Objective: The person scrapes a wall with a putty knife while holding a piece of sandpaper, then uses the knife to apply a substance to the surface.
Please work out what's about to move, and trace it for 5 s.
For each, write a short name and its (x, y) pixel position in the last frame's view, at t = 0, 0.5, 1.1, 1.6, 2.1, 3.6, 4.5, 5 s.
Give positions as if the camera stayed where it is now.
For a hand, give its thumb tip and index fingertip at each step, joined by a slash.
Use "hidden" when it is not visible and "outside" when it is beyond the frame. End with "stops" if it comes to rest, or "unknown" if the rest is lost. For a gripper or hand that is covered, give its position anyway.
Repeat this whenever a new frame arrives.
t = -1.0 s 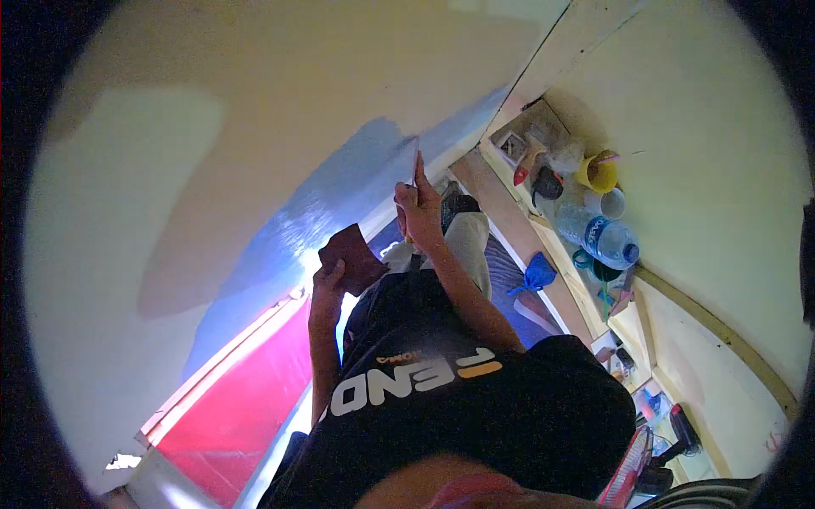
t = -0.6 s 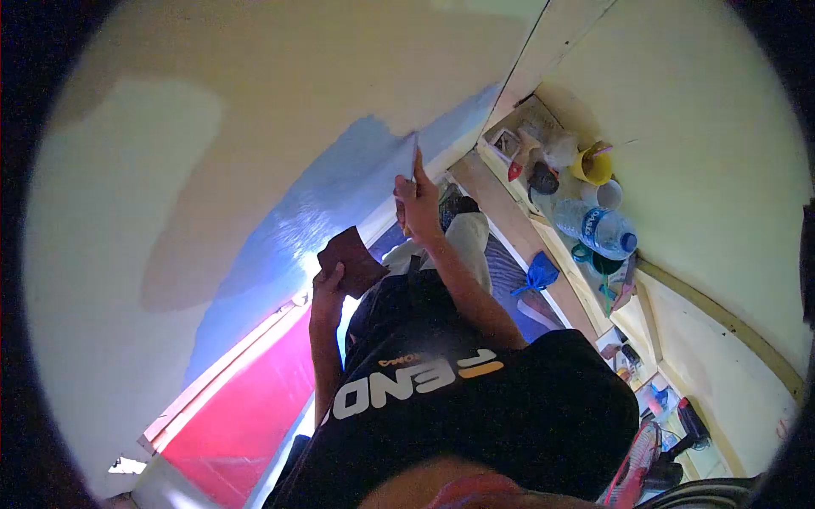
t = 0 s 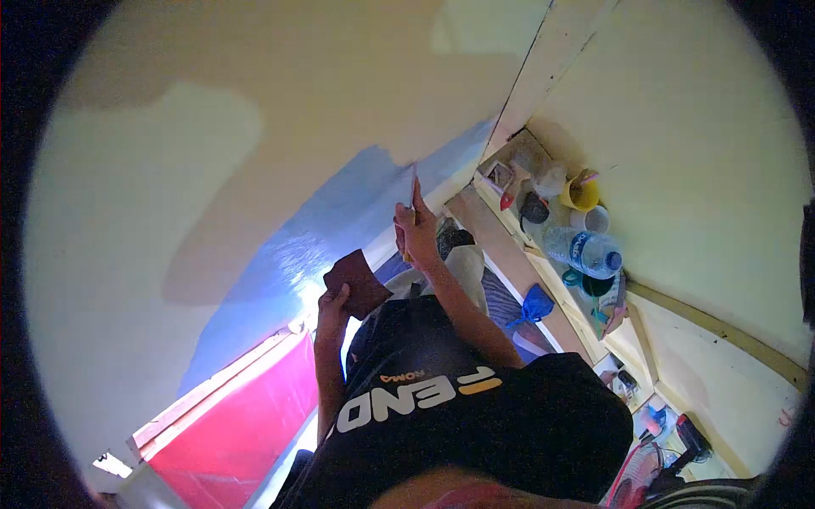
metal putty knife: (411, 207) (409, 210) (417, 205) (421, 202) (422, 201) (427, 196) (416, 210) (438, 200)
dark red sandpaper sheet: (358, 284) (352, 285) (358, 283) (354, 282) (347, 285) (349, 286) (365, 269) (360, 275)
left hand: (345, 285)/(351, 282) (338, 283)/(349, 284) (345, 287)/(352, 280) (343, 286)/(348, 280) (335, 290)/(342, 282) (336, 291)/(342, 282) (358, 273)/(364, 269) (352, 278)/(358, 273)
right hand: (397, 206)/(415, 178) (394, 211)/(412, 182) (400, 205)/(418, 178) (406, 199)/(425, 173) (403, 202)/(423, 177) (412, 195)/(432, 172) (399, 221)/(416, 186) (434, 197)/(434, 201)

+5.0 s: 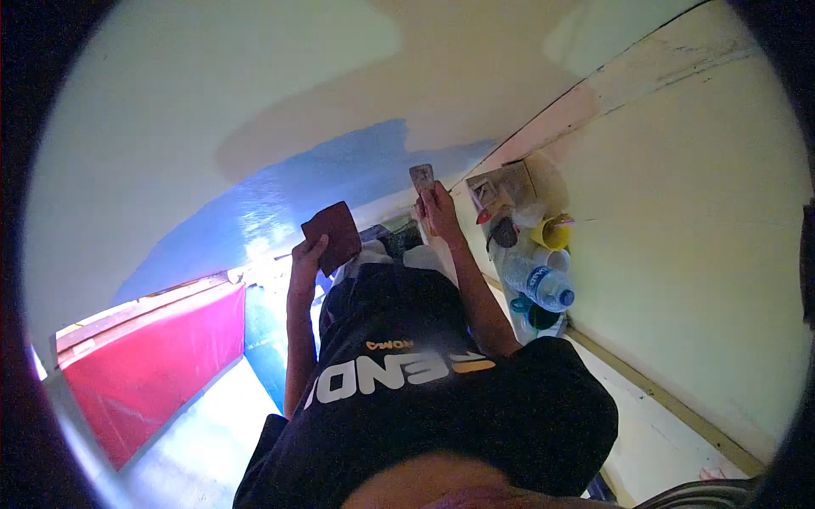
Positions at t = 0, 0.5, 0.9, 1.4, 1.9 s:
metal putty knife: (425, 193) (426, 176) (423, 175) (418, 173) (419, 180)
right hand: (423, 190)/(422, 194) (422, 169)/(420, 183) (419, 170)/(416, 182) (411, 164)/(412, 177) (415, 173)/(412, 188)

